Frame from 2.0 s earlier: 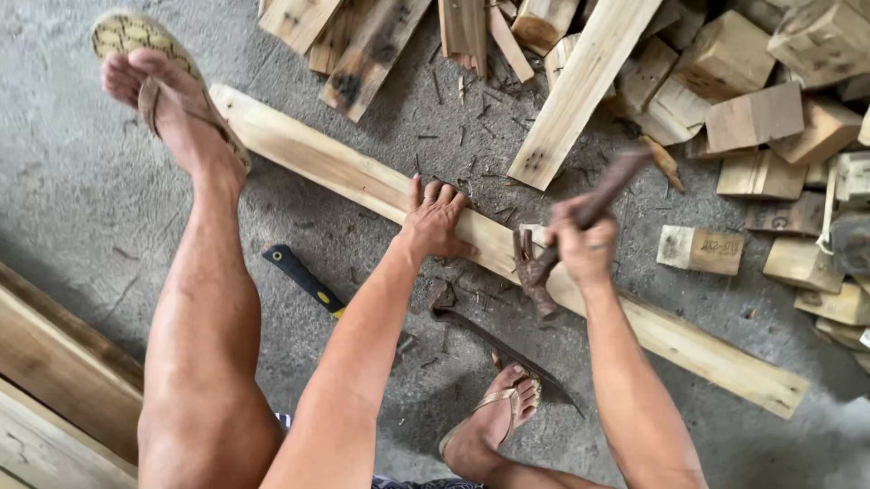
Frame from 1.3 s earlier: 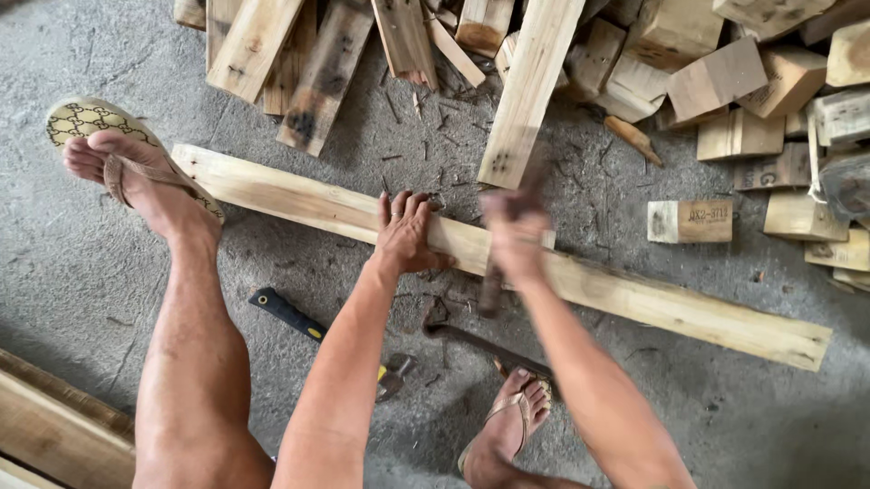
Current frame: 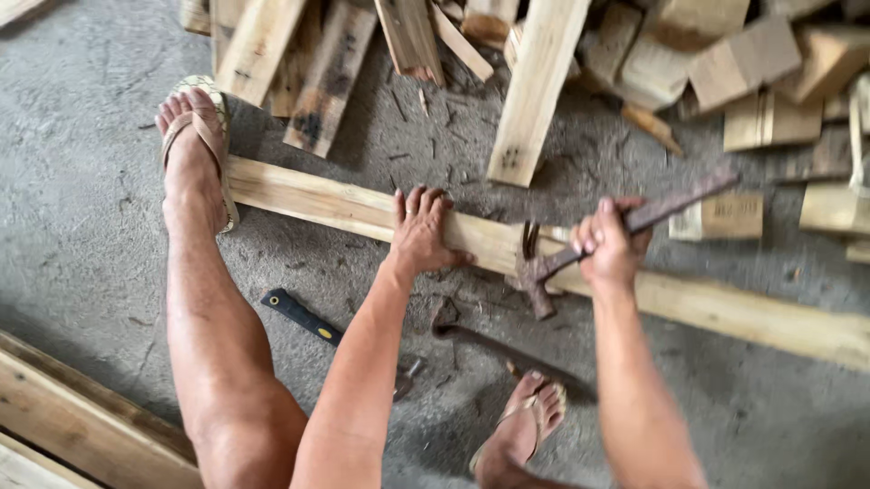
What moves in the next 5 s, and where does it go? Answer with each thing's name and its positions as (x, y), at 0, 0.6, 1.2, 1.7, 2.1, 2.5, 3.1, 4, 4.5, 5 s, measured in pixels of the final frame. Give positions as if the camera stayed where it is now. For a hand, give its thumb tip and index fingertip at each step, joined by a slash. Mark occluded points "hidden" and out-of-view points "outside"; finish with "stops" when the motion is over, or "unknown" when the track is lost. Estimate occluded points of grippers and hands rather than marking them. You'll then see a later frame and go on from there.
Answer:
rusty metal claw hammer: (612, 231) (616, 231) (686, 254) (684, 308) (643, 274) (646, 290) (654, 322) (681, 358) (672, 285) (540, 193)
long pale wooden plank: (523, 253) (521, 252) (534, 257) (543, 260) (510, 241) (501, 238) (528, 259) (534, 256) (534, 252) (519, 245)
left hand: (472, 266)/(447, 200) (473, 266)/(451, 202) (474, 263)/(450, 199) (517, 250)/(530, 231) (511, 223)/(503, 221) (502, 217)/(499, 216) (496, 235)/(491, 238) (470, 264)/(439, 195) (474, 268)/(447, 198) (478, 269)/(452, 197)
right hand: (615, 190)/(615, 202) (608, 192)/(603, 216) (670, 227)/(673, 241) (654, 279)/(665, 292) (619, 243)/(625, 260) unknown

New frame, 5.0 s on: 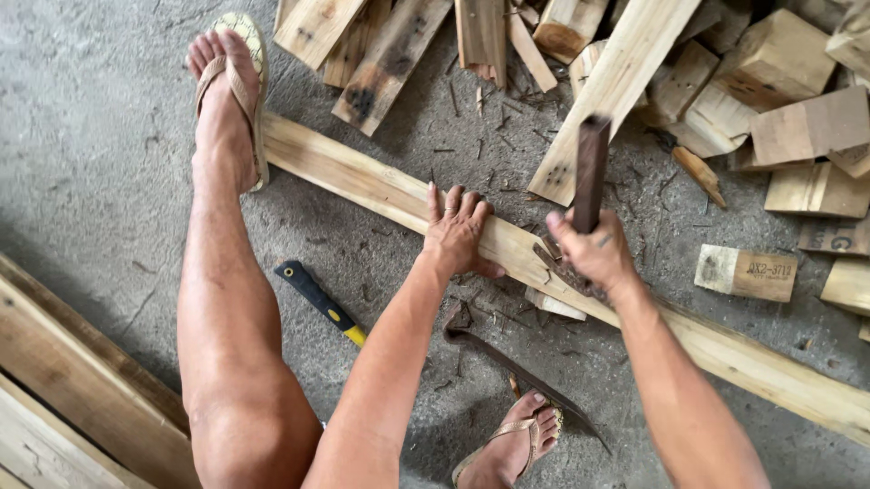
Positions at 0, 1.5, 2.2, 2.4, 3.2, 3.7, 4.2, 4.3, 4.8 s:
rusty metal claw hammer: (585, 217) (633, 194) (642, 204) (621, 199) (683, 210) (605, 207) (603, 195) (605, 192) (571, 198)
left hand: (500, 282)/(487, 203) (449, 233)/(486, 196) (455, 231)/(490, 197) (453, 235)/(490, 197) (462, 230)/(493, 197) (458, 230)/(493, 198) (463, 232)/(495, 201) stops
right hand: (546, 220)/(562, 247) (582, 192)/(591, 216) (617, 183)/(616, 202) (586, 182)/(593, 195) (634, 206)/(645, 214) (571, 217)/(586, 210) (565, 206)/(582, 203) (567, 202)/(584, 199) (543, 209)/(553, 201)

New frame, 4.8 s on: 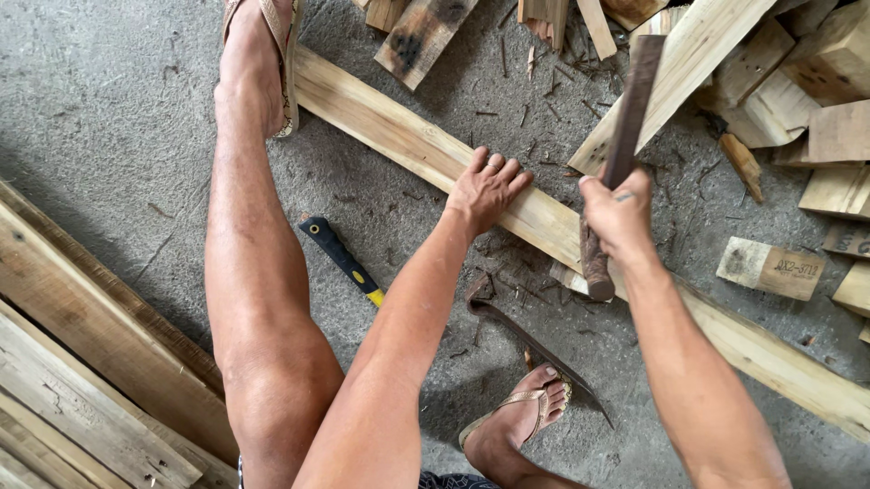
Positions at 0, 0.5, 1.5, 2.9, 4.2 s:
rusty metal claw hammer: (616, 177) (500, 218) (480, 203) (684, 359) (720, 285)
left hand: (496, 201)/(530, 171) (500, 200)/(522, 170) (462, 188)/(466, 135) (472, 190)/(495, 143) (478, 192)/(505, 145)
right hand: (585, 186)/(597, 178) (508, 214)/(513, 194) (464, 208)/(480, 191) (671, 382)/(697, 308) (686, 293)/(704, 279)

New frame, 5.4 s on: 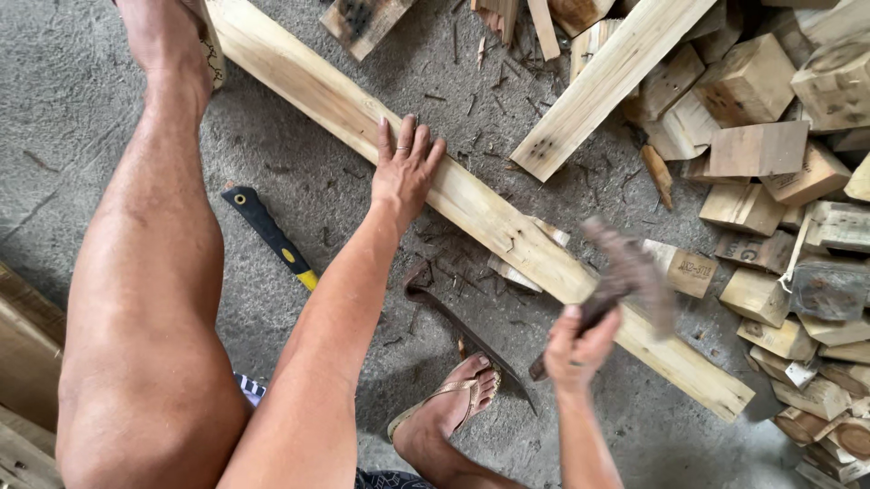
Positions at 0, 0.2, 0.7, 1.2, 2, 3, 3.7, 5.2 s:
rusty metal claw hammer: (598, 306) (555, 302) (558, 325) (540, 289) (614, 302) (541, 240) (570, 138) (612, 262)
right hand: (571, 305)/(592, 291) (536, 308)/(561, 291) (536, 309)/(556, 299) (524, 295)/(548, 274) (620, 305)/(597, 288) (520, 209)/(529, 232) (558, 106)/(551, 122) (600, 236)/(601, 248)

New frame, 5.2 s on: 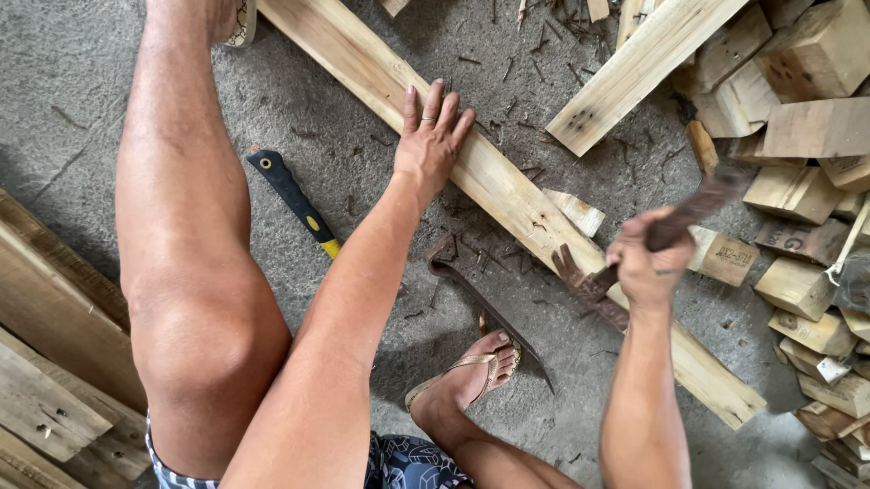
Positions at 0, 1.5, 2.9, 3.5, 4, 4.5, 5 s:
rusty metal claw hammer: (650, 244) (646, 212) (542, 209) (461, 233) (613, 250) (596, 247) (568, 206)
long pale wooden plank: (530, 215) (520, 208) (520, 212) (513, 212) (521, 213) (521, 215) (521, 208)
right hand: (639, 216)/(639, 229) (625, 167)/(624, 184) (520, 175)/(530, 181) (435, 219)/(436, 212) (611, 211)/(615, 222) (569, 224)/(574, 235) (533, 188)/(547, 199)

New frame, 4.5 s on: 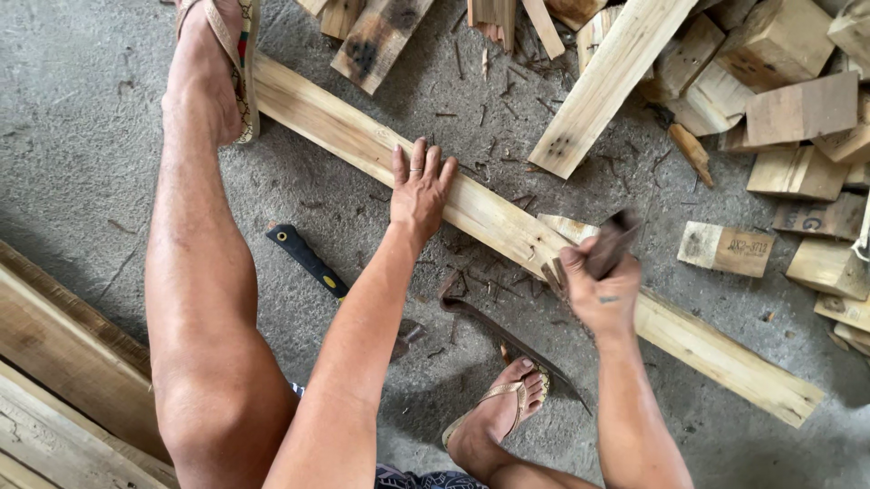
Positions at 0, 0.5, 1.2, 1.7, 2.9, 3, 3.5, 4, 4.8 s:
rusty metal claw hammer: (595, 261) (558, 228) (595, 178) (579, 227) (519, 246) (522, 213) (594, 180) (687, 267) (656, 379)
long pale wooden plank: (525, 240) (523, 234) (522, 234) (522, 231) (515, 218) (514, 229) (515, 224) (523, 229) (535, 253)
left hand: (427, 198)/(453, 156) (432, 195)/(458, 151) (433, 201)/(455, 151) (434, 196)/(458, 149) (440, 199)/(468, 146) (440, 200)/(468, 145) (442, 198)/(474, 150) (437, 199)/(466, 151) (517, 252)/(518, 238)
right hand: (564, 243)/(573, 253) (521, 217)/(539, 224) (565, 147)/(577, 164) (543, 216)/(562, 225) (477, 261)/(482, 254) (473, 221)/(482, 216) (552, 145)/(564, 168) (675, 233)/(685, 245) (695, 391)/(665, 373)

